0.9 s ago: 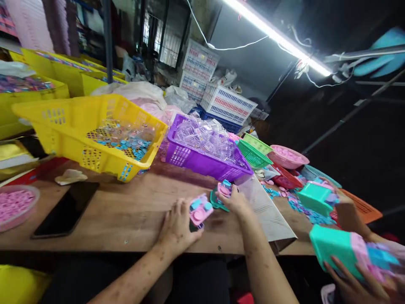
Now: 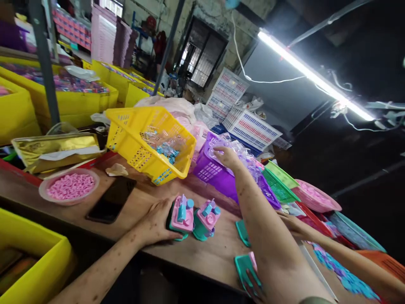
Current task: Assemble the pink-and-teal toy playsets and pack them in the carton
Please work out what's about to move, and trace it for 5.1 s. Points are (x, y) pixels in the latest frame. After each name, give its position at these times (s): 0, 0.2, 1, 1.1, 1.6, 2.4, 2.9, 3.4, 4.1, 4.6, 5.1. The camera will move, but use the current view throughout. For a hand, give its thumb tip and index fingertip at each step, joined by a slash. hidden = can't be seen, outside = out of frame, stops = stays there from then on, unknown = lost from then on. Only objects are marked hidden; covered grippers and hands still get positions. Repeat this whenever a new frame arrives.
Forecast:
pink-and-teal toy playset: (182, 216) (184, 215) (183, 214) (182, 216) (182, 215) (182, 217) (181, 216) (182, 216) (183, 214) (177, 208) (168, 201)
pink-and-teal toy playset: (206, 219) (206, 219) (206, 219) (206, 219) (206, 219) (206, 219) (206, 219) (206, 219) (206, 219) (206, 219) (198, 218)
clear plastic cover: hidden (237, 148) (198, 195) (194, 196) (185, 201) (184, 205) (185, 205) (186, 206) (188, 209) (180, 202) (171, 195)
left hand: (180, 238)/(181, 196) (181, 239)/(182, 197) (183, 239)/(181, 195) (183, 239)/(182, 196) (183, 237)/(183, 195) (182, 236)/(179, 198) (183, 236)/(179, 199) (182, 236)/(179, 199) (184, 235)/(178, 195) (172, 230)/(173, 189) (189, 248)/(195, 214)
right hand: (216, 148)/(216, 148) (227, 142)/(239, 130) (190, 211)/(191, 185) (185, 209)/(187, 186) (178, 194)/(175, 187) (178, 202)/(174, 192) (179, 202)/(177, 193) (182, 201)/(180, 194) (187, 211)/(185, 191) (178, 199)/(179, 183) (206, 212)/(206, 195)

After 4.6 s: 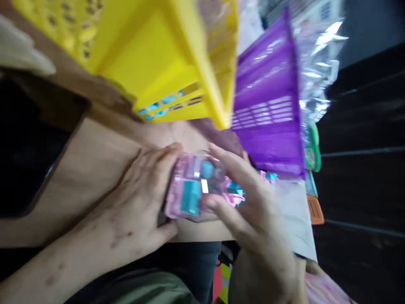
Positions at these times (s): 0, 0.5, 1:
pink-and-teal toy playset: (189, 189) (171, 175) (171, 175)
pink-and-teal toy playset: (234, 193) (254, 228) (231, 212)
clear plastic cover: (199, 184) (178, 161) (178, 161)
left hand: (175, 210)/(184, 148) (198, 233)/(234, 221) (197, 209)/(221, 183)
right hand: (205, 194)/(207, 147) (253, 217)/(264, 185) (346, 101)/(341, 109)

